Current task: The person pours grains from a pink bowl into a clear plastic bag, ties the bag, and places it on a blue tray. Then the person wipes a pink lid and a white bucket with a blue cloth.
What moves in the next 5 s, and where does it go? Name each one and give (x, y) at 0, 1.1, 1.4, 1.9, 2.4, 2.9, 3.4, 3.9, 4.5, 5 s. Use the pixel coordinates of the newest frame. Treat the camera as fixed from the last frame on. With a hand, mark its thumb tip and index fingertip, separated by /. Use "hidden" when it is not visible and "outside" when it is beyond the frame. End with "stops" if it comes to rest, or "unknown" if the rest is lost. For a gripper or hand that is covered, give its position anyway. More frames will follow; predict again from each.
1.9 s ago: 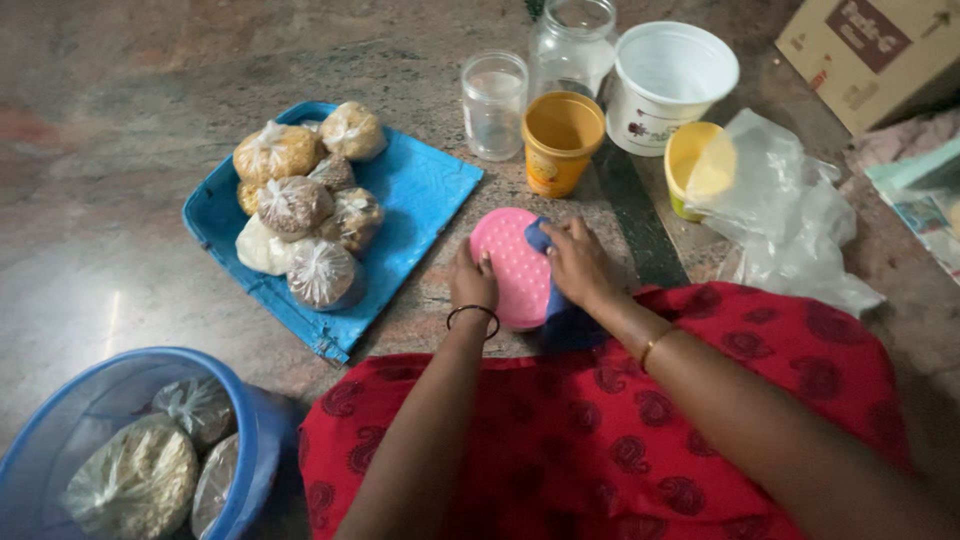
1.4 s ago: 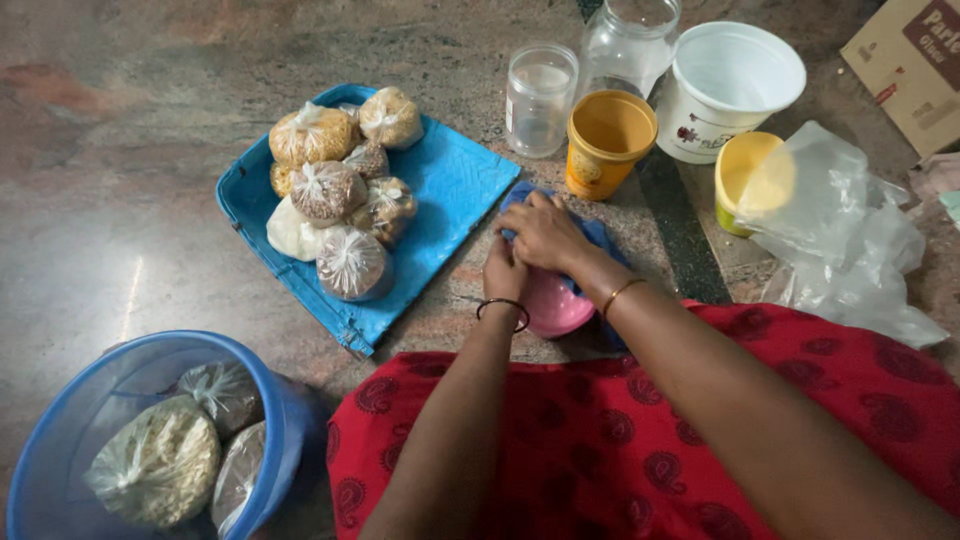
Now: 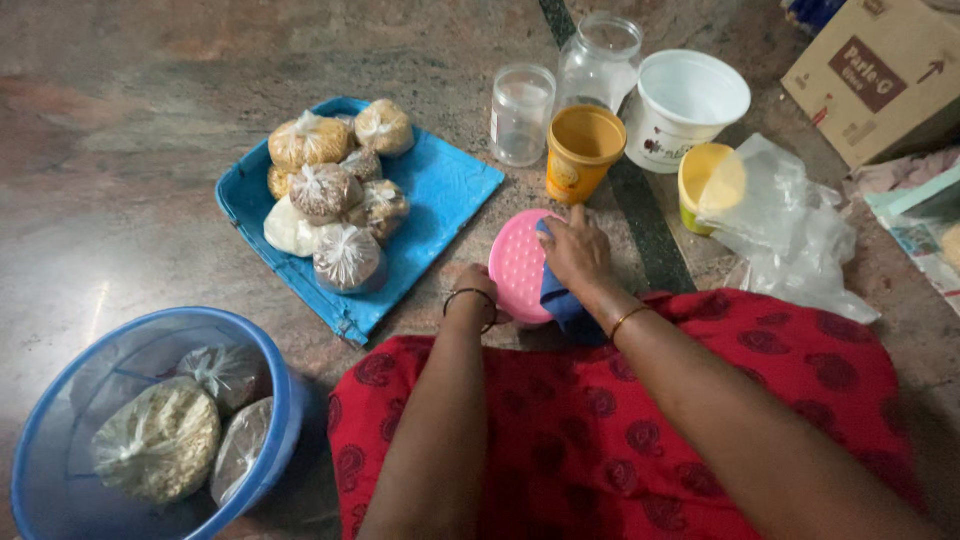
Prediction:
pink-lidded plastic container: (531, 266) (535, 260) (537, 260) (546, 254) (538, 253) (546, 249) stops
blue cloth: (567, 300) (556, 309) (576, 298) (558, 315) (573, 294) (576, 327) (554, 313) (585, 292) (561, 320) (579, 325)
left hand: (508, 284)/(505, 276) (504, 297)/(488, 279) (496, 278)/(494, 279) (518, 288)/(496, 271) (511, 251)/(507, 260) (506, 252)/(496, 247) (502, 256)/(502, 249) (511, 250)/(498, 261) (514, 252)/(506, 260) (527, 265)/(504, 257)
right hand: (540, 241)/(546, 224) (515, 284)/(507, 269) (563, 247)/(560, 234) (526, 276)/(520, 266) (524, 223)/(530, 209) (551, 305)/(538, 288) (514, 259)/(509, 246) (565, 229)/(567, 211) (533, 275)/(541, 268) (577, 297)/(570, 282)

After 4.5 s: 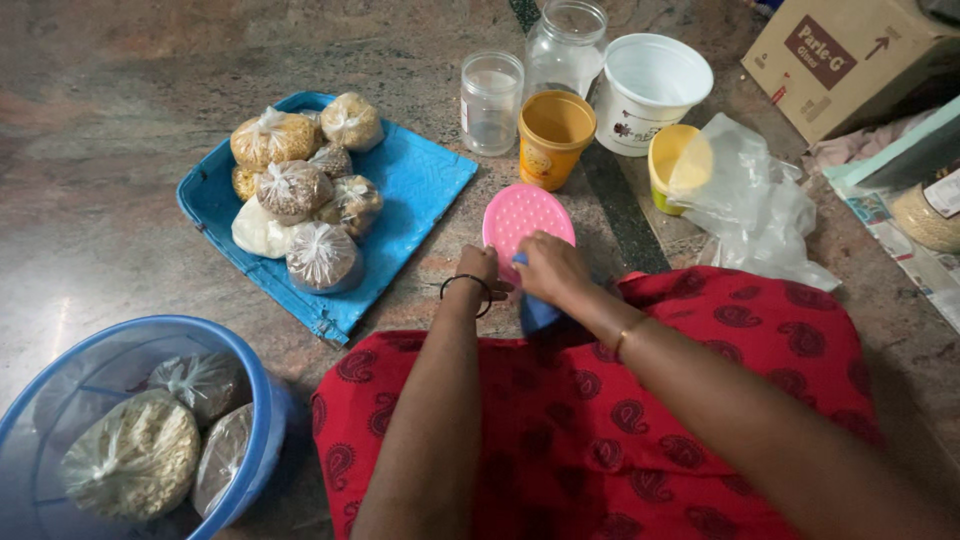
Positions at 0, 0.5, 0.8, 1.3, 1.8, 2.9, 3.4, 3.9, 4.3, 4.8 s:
pink-lidded plastic container: (528, 234) (526, 240) (509, 238) (503, 237) (497, 239) (506, 228) (505, 230) (511, 222) (516, 218) (588, 199)
blue cloth: (546, 307) (564, 310) (576, 278) (556, 270) (536, 260) (541, 270) (553, 264) (605, 277) stops
left hand: (494, 243)/(487, 252) (508, 255)/(485, 248) (462, 234)/(438, 227) (491, 252)/(471, 239) (479, 241)/(459, 232) (474, 238)/(462, 228) (471, 239)/(458, 232) (486, 234)/(468, 229) (484, 230)/(463, 218) (528, 209)/(510, 196)
right hand: (516, 264)/(523, 257) (560, 283)/(552, 269) (569, 240)/(567, 219) (524, 196)/(522, 183) (488, 197)/(477, 183) (529, 212)/(524, 203) (532, 201)/(529, 185) (548, 213)/(548, 204) (544, 207)/(536, 200) (621, 182)/(607, 164)

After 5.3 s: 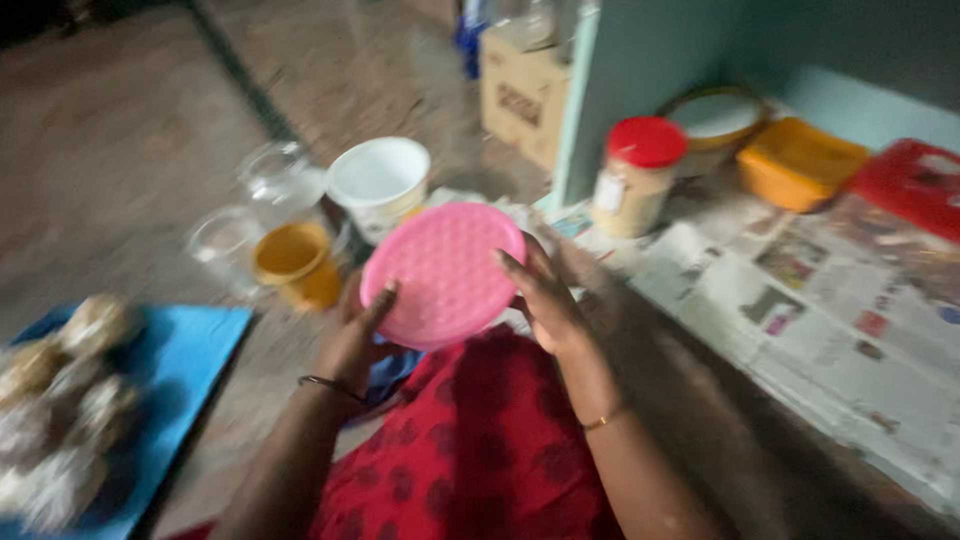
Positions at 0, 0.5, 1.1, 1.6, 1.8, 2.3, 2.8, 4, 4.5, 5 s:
pink-lidded plastic container: (442, 276) (640, 202) (637, 192) (622, 193) stops
blue cloth: (387, 375) (387, 375) (387, 375) (387, 375) (387, 375) (339, 352) (364, 350) (366, 328) stops
white plastic bucket: (379, 183) (379, 183) (379, 183) (379, 183) (379, 183) (379, 183) (379, 183) (379, 183) (252, 192) (256, 127)
tied bag of brown grains: (60, 488) (60, 488) (60, 488) (60, 488) (60, 488) (60, 488) outside (193, 456) (175, 461) (167, 460)
left hand: (390, 286)/(385, 265) (621, 213)/(595, 205) (644, 246)/(638, 221) outside/(545, 477) outside outside/(300, 514) outside (194, 446)/(195, 437) (180, 451)/(185, 442) (186, 439)/(169, 441)
right hand: (495, 258)/(493, 226) (696, 161)/(685, 155) (690, 156)/(685, 173) (473, 194)/(470, 176) (303, 264)/(287, 260) (330, 408)/(320, 389) (345, 369)/(343, 347) (164, 214)/(132, 182) (188, 174)/(174, 143) (279, 172)/(280, 166)

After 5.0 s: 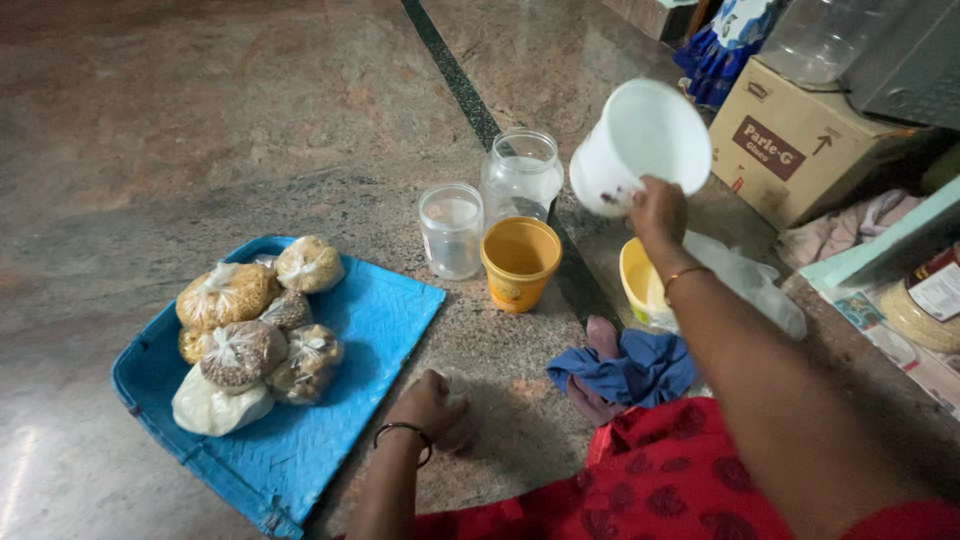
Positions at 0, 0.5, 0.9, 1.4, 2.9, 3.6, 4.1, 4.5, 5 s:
blue cloth: (626, 370) (626, 370) (626, 370) (650, 370) (584, 419) (630, 368) (661, 393) (538, 405) (557, 413)
white plastic bucket: (645, 147) (581, 322) (486, 387) (495, 376) (618, 414) (466, 349) (488, 359) (510, 366) (554, 393)
tied bag of brown grains: (449, 415) (419, 413) (409, 427) (392, 450) stops
left hand: (462, 402)/(440, 393) (398, 388)/(393, 389) (391, 382)/(380, 386) (452, 419)/(435, 388) (594, 439)/(617, 384) (408, 400)/(391, 347) (432, 394)/(421, 341) (461, 413)/(455, 348) (501, 423)/(506, 361)
right hand: (638, 195)/(640, 190) (689, 423)/(650, 404) (574, 460)/(536, 456) (606, 381)/(605, 339) (555, 425)/(562, 421) (670, 369)/(666, 354) (675, 357)/(668, 351) (574, 376)/(553, 340) (536, 426)/(521, 414)

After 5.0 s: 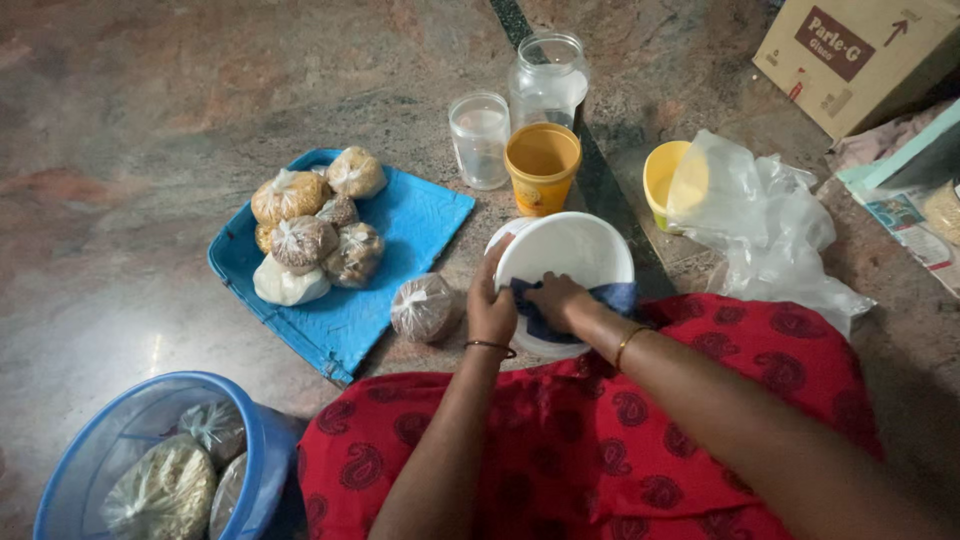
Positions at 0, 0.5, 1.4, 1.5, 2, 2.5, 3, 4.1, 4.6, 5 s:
blue cloth: (570, 305) (561, 282) (579, 281) (581, 279) (574, 293) (570, 282) (562, 286) (656, 296) (629, 287) (555, 250)
white plastic bucket: (561, 280) (538, 277) (550, 269) (548, 267) (553, 269) (542, 264) (533, 272) (508, 256) (498, 244) (527, 304)
left hand: (505, 293)/(508, 240) (480, 299)/(475, 258) (487, 288)/(485, 244) (487, 290)/(487, 240) (492, 288)/(495, 237) (482, 288)/(480, 242) (480, 295)/(476, 246) (462, 286)/(439, 250) (531, 280)/(528, 282) (488, 257)/(491, 262)
right hand: (545, 308)/(533, 300) (523, 242)/(529, 241) (493, 288)/(484, 285) (508, 286)/(496, 261) (525, 304)/(533, 307) (500, 254)/(502, 228) (538, 259)/(542, 255) (679, 251)/(691, 253) (635, 231)/(638, 214) (537, 336)/(517, 264)

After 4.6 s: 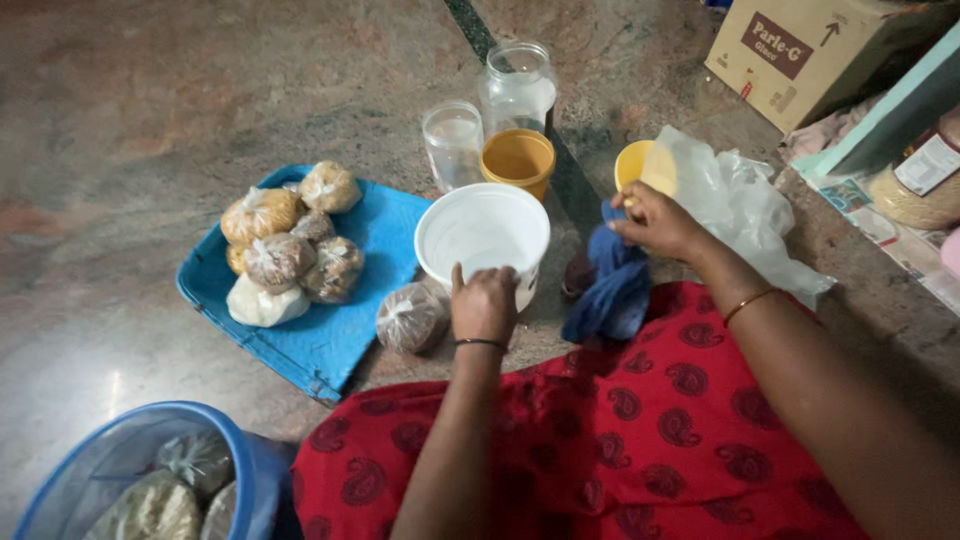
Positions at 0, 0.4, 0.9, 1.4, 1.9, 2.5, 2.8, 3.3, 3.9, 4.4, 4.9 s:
blue cloth: (610, 282) (539, 248) (527, 246) (570, 296) (561, 280) (570, 289) (508, 275) (506, 279) (551, 304) (558, 314) (564, 316)
white plastic bucket: (482, 245) (513, 303) (492, 284) (508, 269) (508, 249) (511, 267) (465, 312) (464, 310) (491, 269) (486, 257) (486, 250)
left hand: (516, 280)/(513, 281) (473, 258)/(475, 263) (485, 248)/(484, 252) (546, 311)/(530, 280) (529, 273)/(528, 255) (548, 302)/(547, 284) (451, 264)/(471, 267) (467, 260)/(477, 257) (459, 259)/(449, 243) (449, 257)/(426, 240) (453, 254)/(432, 234)
right hand: (614, 227)/(616, 211) (525, 335)/(502, 263) (519, 339)/(499, 262) (538, 284)/(522, 203) (527, 247)/(522, 190) (536, 227)/(525, 212) (483, 318)/(472, 281) (489, 303)/(476, 263) (551, 222)/(530, 222) (559, 223)/(533, 233) (558, 240)/(536, 253)

